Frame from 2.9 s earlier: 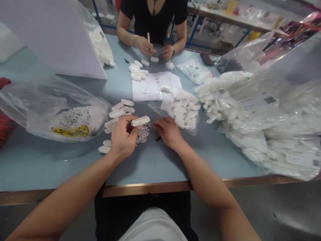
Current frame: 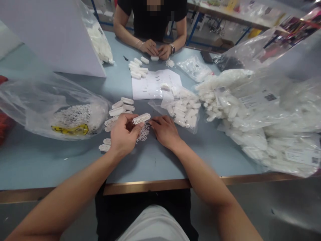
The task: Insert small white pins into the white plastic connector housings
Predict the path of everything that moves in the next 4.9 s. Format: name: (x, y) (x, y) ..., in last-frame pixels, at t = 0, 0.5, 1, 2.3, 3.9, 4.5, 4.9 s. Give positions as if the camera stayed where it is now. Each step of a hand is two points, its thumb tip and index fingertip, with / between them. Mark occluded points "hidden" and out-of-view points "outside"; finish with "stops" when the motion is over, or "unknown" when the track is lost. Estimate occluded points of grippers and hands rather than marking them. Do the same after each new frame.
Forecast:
white plastic connector housing: (141, 118) (145, 122) (144, 123) (150, 129) hidden (145, 124) (148, 127)
left hand: (142, 122)/(136, 118) (146, 125)/(139, 121) (144, 126)/(139, 122) (150, 132)/(146, 128) unknown
right hand: (154, 126)/(149, 123) (156, 125)/(156, 127) (159, 127)/(156, 129) (161, 129)/(157, 129) (151, 128)/(149, 129) (162, 127)/(160, 125) (164, 126)/(163, 126)

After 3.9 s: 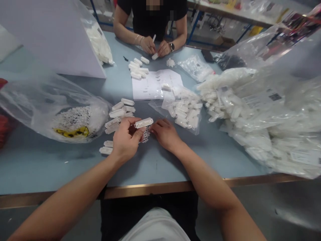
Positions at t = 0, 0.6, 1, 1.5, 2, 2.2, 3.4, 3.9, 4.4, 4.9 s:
white plastic connector housing: hidden (146, 126) (149, 128) (151, 130) (153, 133) (153, 134) (143, 123) (145, 124) (148, 126) (148, 127)
right hand: (152, 129)/(150, 130) (163, 129)/(161, 126) (166, 128)/(164, 127) (168, 127)/(164, 125) (161, 132)/(158, 133) (161, 133)/(158, 135) (153, 131)/(152, 132) (152, 133)/(151, 134) (162, 131)/(161, 131) (166, 129)/(167, 129)

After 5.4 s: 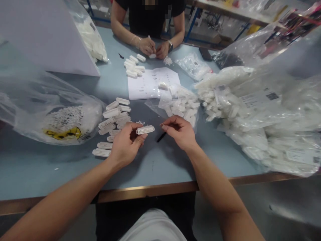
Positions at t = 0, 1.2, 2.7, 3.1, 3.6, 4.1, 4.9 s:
left hand: (145, 134)/(141, 128) (148, 138)/(146, 135) (143, 132)/(140, 127) (144, 133)/(140, 127) (146, 134)/(143, 130) (148, 135)/(144, 132) (147, 136)/(145, 132)
right hand: (163, 127)/(164, 125) (152, 137)/(153, 135) (162, 121)/(159, 123) (161, 125)/(158, 123) (157, 130)/(151, 131) (155, 132)/(149, 134) (155, 134)/(148, 135)

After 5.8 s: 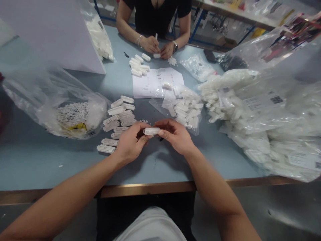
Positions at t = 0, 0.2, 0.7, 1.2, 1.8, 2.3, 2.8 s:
white plastic connector housing: (152, 131) (153, 133) hidden hidden (145, 123) (146, 124) (148, 126)
right hand: (156, 132)/(155, 125) (153, 133)/(153, 128) (152, 130)/(151, 131) (152, 130)/(151, 131) (152, 131)/(153, 132) (162, 128)/(159, 126) (162, 127)/(160, 126)

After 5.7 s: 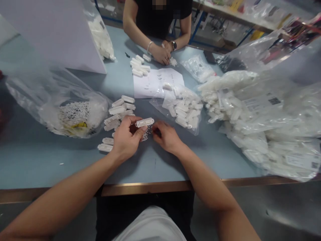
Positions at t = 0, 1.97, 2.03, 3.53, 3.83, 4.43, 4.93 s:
white plastic connector housing: (145, 123) hidden hidden (152, 130) (152, 131) (155, 135) (142, 119)
right hand: (154, 132)/(151, 132) (154, 127)/(152, 128) (153, 127)/(152, 128) (159, 131)/(158, 131) (156, 133)/(154, 133) (153, 138)/(157, 133) (155, 125)/(154, 119)

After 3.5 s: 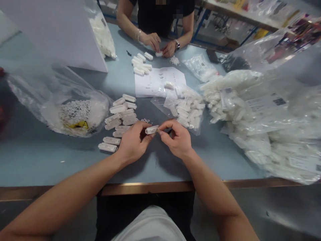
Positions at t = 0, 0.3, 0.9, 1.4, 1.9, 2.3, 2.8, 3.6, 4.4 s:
white plastic connector housing: (152, 129) (153, 131) (156, 134) (142, 118) (146, 122) (152, 128) (154, 130) stops
left hand: (153, 132)/(150, 128) (153, 133)/(150, 129) (150, 136)/(154, 134) (143, 123)/(138, 118) (146, 125)/(141, 120) (152, 132)/(148, 128) (152, 134)/(149, 129) (151, 134)/(150, 130) (152, 134)/(151, 132)
right hand: (160, 131)/(159, 131) (157, 132)/(155, 133) (154, 138)/(158, 132) (156, 124)/(155, 119) (157, 123)/(156, 124) (160, 127)/(157, 128) (156, 131)/(152, 133) (156, 132)/(151, 133) (154, 132)/(152, 128)

